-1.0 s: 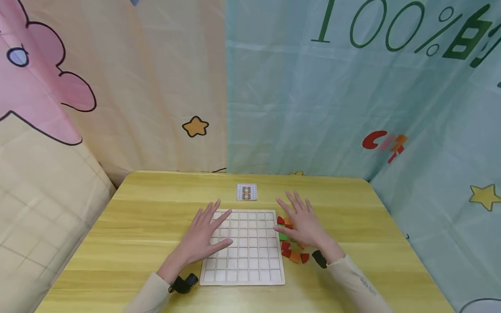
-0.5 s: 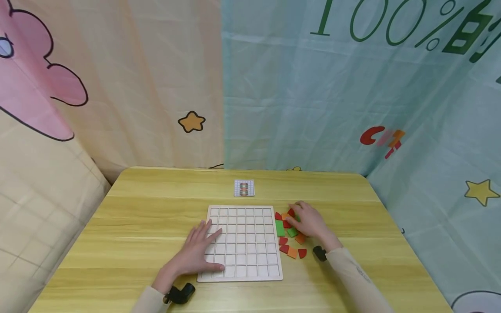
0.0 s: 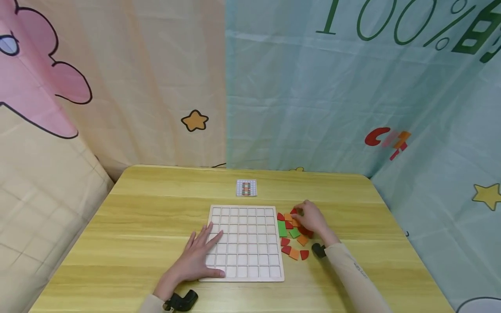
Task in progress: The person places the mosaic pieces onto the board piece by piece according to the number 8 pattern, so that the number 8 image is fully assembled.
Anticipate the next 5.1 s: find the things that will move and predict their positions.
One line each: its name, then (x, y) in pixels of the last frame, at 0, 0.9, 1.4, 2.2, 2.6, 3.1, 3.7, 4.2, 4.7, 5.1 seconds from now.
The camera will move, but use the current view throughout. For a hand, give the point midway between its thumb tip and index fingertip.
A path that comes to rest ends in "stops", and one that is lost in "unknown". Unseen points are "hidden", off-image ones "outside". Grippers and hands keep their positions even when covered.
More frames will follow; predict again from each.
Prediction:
red quarter-circle tile: (294, 211) (263, 205) (238, 215) stops
right hand: (291, 213) (261, 208) (237, 216) (231, 219) (234, 221) (269, 217) (290, 221) stops

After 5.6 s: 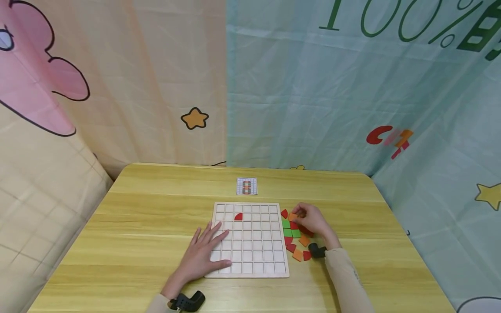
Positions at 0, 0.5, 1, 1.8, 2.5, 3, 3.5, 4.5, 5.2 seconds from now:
orange square tile: (292, 217) (275, 210) (251, 213) (246, 216) stops
red quarter-circle tile: (284, 214) (284, 214) (284, 214) (284, 214) (284, 213) (284, 213) (287, 214) (280, 208) (257, 216)
right hand: (292, 218) (274, 211) (249, 214) (245, 217) (278, 210) (282, 214) (285, 215) (278, 211) (253, 216)

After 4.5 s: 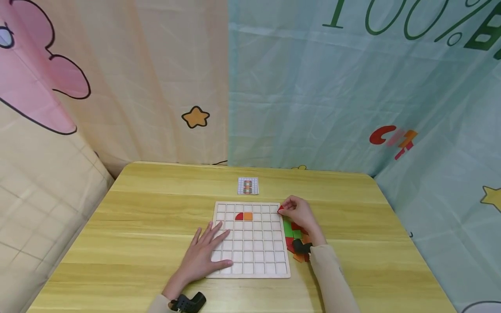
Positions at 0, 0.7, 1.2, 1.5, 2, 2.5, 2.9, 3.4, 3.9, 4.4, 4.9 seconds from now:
red quarter-circle tile: (281, 209) (257, 216) stops
green square tile: (287, 225) (287, 225) (287, 225) (287, 225) (287, 225) (287, 225) (288, 224) (289, 221) (261, 216) (241, 224) (238, 225)
right hand: (279, 211) (254, 216) (254, 217) (258, 215) (282, 220) (283, 227) (283, 228) (285, 222) (260, 218) (240, 223) (237, 225)

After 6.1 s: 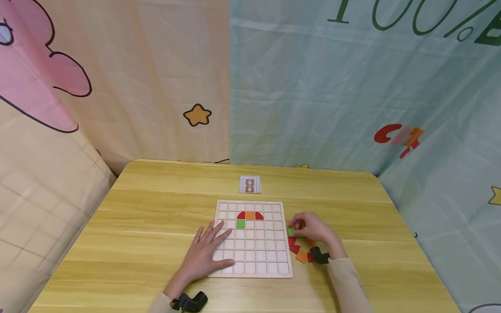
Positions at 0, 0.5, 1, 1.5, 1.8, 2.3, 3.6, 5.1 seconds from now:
green square tile: (291, 232) (291, 232) (293, 233) (293, 233) (294, 232) (294, 231) (259, 224) (260, 224)
right hand: (288, 233) (290, 235) (290, 235) (291, 235) (291, 235) (292, 235) (258, 225) (289, 242)

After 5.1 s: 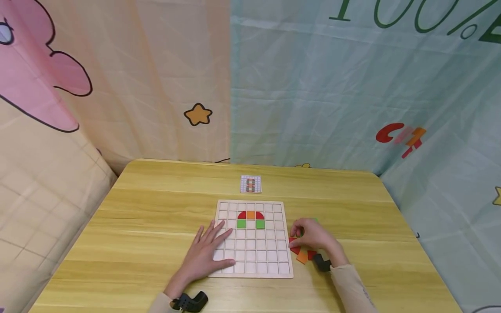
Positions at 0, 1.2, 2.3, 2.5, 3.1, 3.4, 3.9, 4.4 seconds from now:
red quarter-circle tile: (292, 240) (289, 226) (242, 231) stops
right hand: (290, 243) (285, 230) (239, 234) (239, 234) (240, 235) (240, 235) (253, 229) (296, 218)

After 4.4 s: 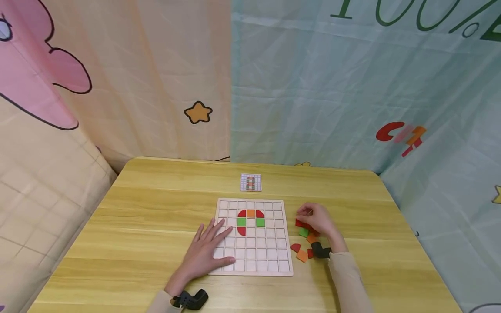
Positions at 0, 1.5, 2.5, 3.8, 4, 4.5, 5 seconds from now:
orange square tile: hidden (307, 219) (257, 230) (251, 231) stops
right hand: (296, 217) (306, 220) (256, 231) (273, 223) (289, 219) (295, 222) (293, 219)

